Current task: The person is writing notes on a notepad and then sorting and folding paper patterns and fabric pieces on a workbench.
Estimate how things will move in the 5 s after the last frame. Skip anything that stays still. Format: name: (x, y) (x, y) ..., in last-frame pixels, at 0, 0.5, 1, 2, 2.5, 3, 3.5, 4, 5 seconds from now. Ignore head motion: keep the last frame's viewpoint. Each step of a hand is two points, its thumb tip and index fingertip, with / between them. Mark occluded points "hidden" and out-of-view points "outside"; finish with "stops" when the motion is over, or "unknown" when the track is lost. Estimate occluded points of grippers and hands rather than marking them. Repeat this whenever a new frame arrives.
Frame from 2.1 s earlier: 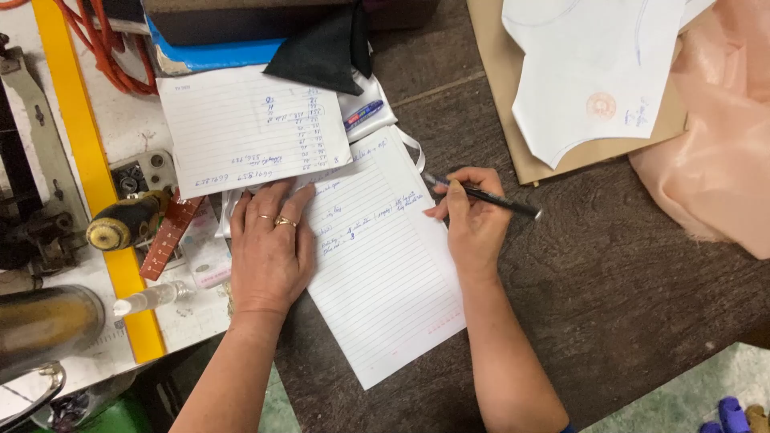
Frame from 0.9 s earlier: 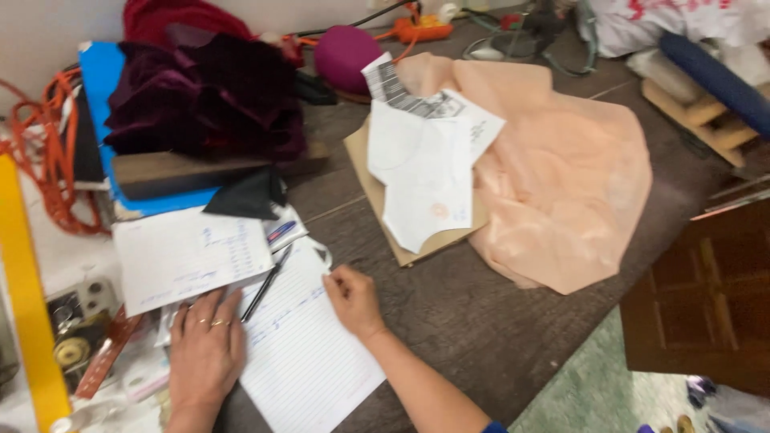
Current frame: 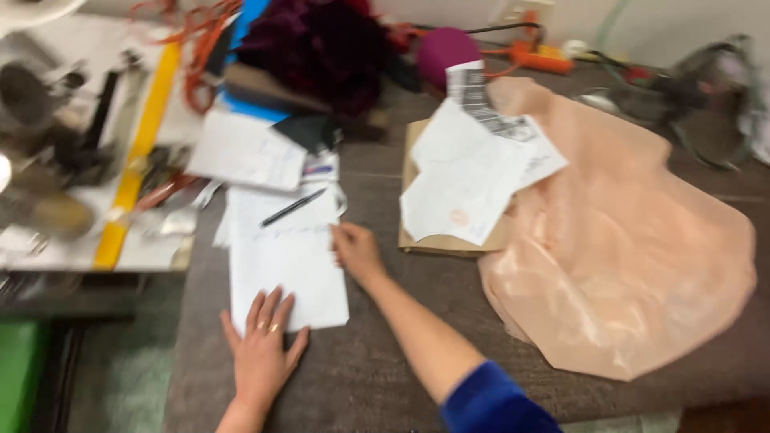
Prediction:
white paper bodice pattern: (463, 172) (463, 172) (463, 172) (463, 172) (463, 172) (465, 170) (456, 192) (394, 256) (398, 241)
printed paper pattern piece: (505, 124) (505, 124) (505, 124) (505, 124) (505, 124) (505, 124) (505, 124) (495, 135) (347, 279)
left hand: (306, 329)/(292, 298) (310, 323)/(295, 291) (311, 322)/(297, 290) (301, 318)/(291, 291) (322, 296)/(316, 266) (427, 203)/(399, 193) (402, 246)/(393, 244) (344, 314)/(341, 313) (319, 340)/(314, 325)
right hand: (333, 228)/(335, 246) (408, 285)/(421, 297) (400, 286)/(418, 299) (409, 272)/(424, 290) (500, 208)/(518, 207) (508, 255)/(514, 237) (593, 165)/(588, 170) (543, 152)/(543, 152) (413, 315)/(409, 325)

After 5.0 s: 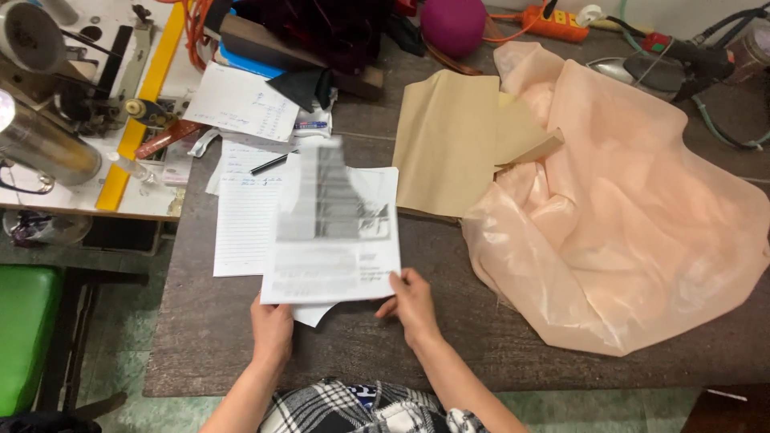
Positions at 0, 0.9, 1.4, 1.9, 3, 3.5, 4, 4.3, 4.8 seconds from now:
white paper bodice pattern: (373, 192) (416, 284) stops
printed paper pattern piece: (327, 235) (317, 259) (295, 264) (317, 271) (349, 266) (348, 267) (345, 263) stops
large folded brown paper sheet: (448, 144) (448, 144) (448, 144) (453, 114) (454, 126) stops
left hand: (296, 292)/(294, 278) (241, 288)/(263, 315) (237, 301)/(240, 291) (263, 275)/(265, 263) (283, 229)/(271, 224) (368, 271)/(365, 235) (371, 280)/(365, 237) stops
right hand: (391, 274)/(387, 283) (363, 292)/(360, 289) (393, 246)/(388, 234) (425, 171)/(417, 174) (421, 233)/(425, 237) (422, 233)/(426, 239) (433, 244)/(441, 243) (438, 288)/(445, 282) (437, 297)/(449, 306)

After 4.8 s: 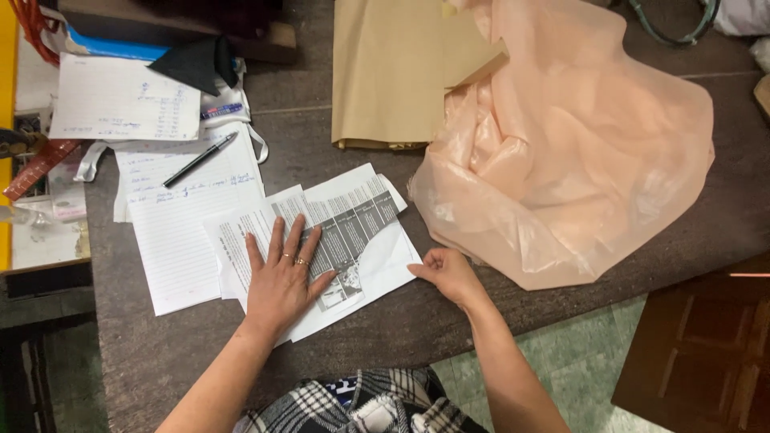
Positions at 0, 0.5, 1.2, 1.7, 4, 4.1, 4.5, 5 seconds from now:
large folded brown paper sheet: (390, 72) (390, 72) (390, 72) (390, 72) (390, 72) (390, 72) (390, 72) (397, 93)
peach satin fabric: (563, 144) (563, 144) (563, 144) (563, 144) (658, 41) (677, 38) (621, 57) (625, 63)
right hand: (411, 268)/(425, 273) (351, 232)/(348, 214) (329, 222)/(344, 181) (323, 225)/(339, 187) (646, 48)/(652, 26) (628, 89)/(616, 97) (673, 94)/(675, 91) (456, 126)/(449, 140)

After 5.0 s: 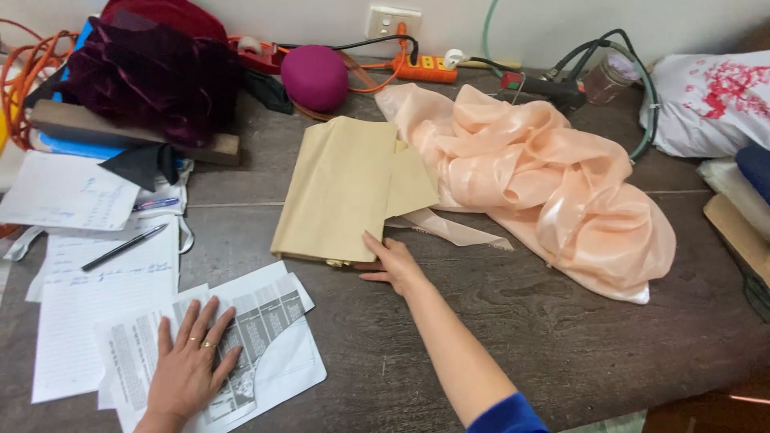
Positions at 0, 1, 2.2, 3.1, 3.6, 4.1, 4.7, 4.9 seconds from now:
large folded brown paper sheet: (337, 192) (334, 188) (416, 202) (330, 237) (330, 242) (330, 240) (317, 240) (317, 240)
small folded brown paper piece: (410, 183) (410, 183) (410, 183) (410, 183) (446, 180) (444, 175) (346, 237) (338, 259)
left hand: (238, 352)/(231, 309) (238, 350)/(229, 307) (240, 344)/(230, 307) (291, 272)/(308, 272) (291, 296)/(289, 291) (294, 302)/(293, 297) (288, 312)/(277, 282) (291, 308)/(278, 281)
right hand: (364, 233)/(371, 240) (341, 236)/(353, 234) (477, 241)/(480, 234) (462, 225)/(460, 215) (469, 210)/(463, 203) (473, 198)/(467, 189) (366, 262)/(362, 241) (434, 218)/(444, 199)

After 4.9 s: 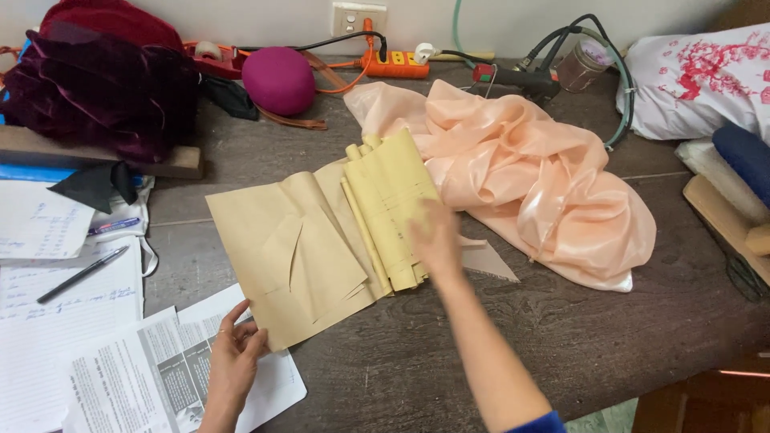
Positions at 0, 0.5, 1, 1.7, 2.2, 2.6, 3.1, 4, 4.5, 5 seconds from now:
large folded brown paper sheet: (289, 255) (296, 250) (315, 264) (311, 275) (322, 267) stops
rolled yellow paper pattern: (366, 235) (366, 235) (366, 235) (359, 266) (344, 284) (337, 298) (333, 315) (301, 408) (240, 385) (282, 384)
bundle of yellow paper patterns: (395, 204) (398, 205) (427, 240) stops
left hand: (263, 330)/(250, 301) (273, 325)/(269, 290) (244, 343)/(248, 306) (243, 344)/(242, 321) (295, 329)/(299, 310) (333, 330)/(321, 307) (317, 322)/(322, 326) (253, 347)/(253, 344) (252, 354)/(250, 348) (296, 365)/(300, 351)
right hand: (411, 223)/(420, 203) (429, 226)/(432, 216) (453, 265)/(455, 257) (366, 280)/(364, 261) (349, 271)/(347, 254) (344, 300)/(336, 279) (335, 315)/(333, 296) (394, 333)/(409, 286) (326, 358)/(321, 339) (310, 375)/(313, 355)

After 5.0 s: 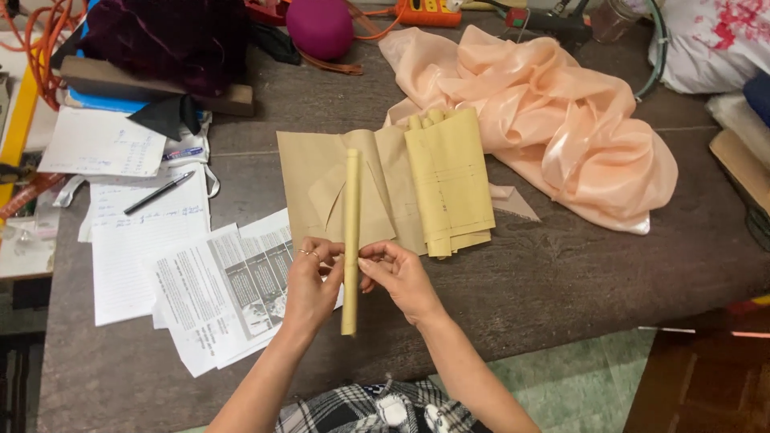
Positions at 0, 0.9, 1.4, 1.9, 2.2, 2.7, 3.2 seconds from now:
small folded brown paper piece: (355, 202) (355, 202) (355, 202) (366, 210) (395, 199) (380, 190) (368, 190)
rolled yellow paper pattern: (350, 241) (281, 199) (332, 198) (340, 213) (336, 216) (332, 197) (332, 197)
left hand: (346, 259)/(349, 248) (303, 240)/(276, 216) (358, 240)/(345, 218) (361, 242)/(329, 214) (350, 249)/(327, 216) (374, 196)/(343, 183) (377, 207)/(386, 215)
right hand: (359, 263)/(360, 252) (434, 215)/(435, 203) (435, 223)/(445, 181) (388, 233)/(397, 211) (417, 201)/(417, 200) (427, 209)/(425, 184) (400, 217)/(401, 195)

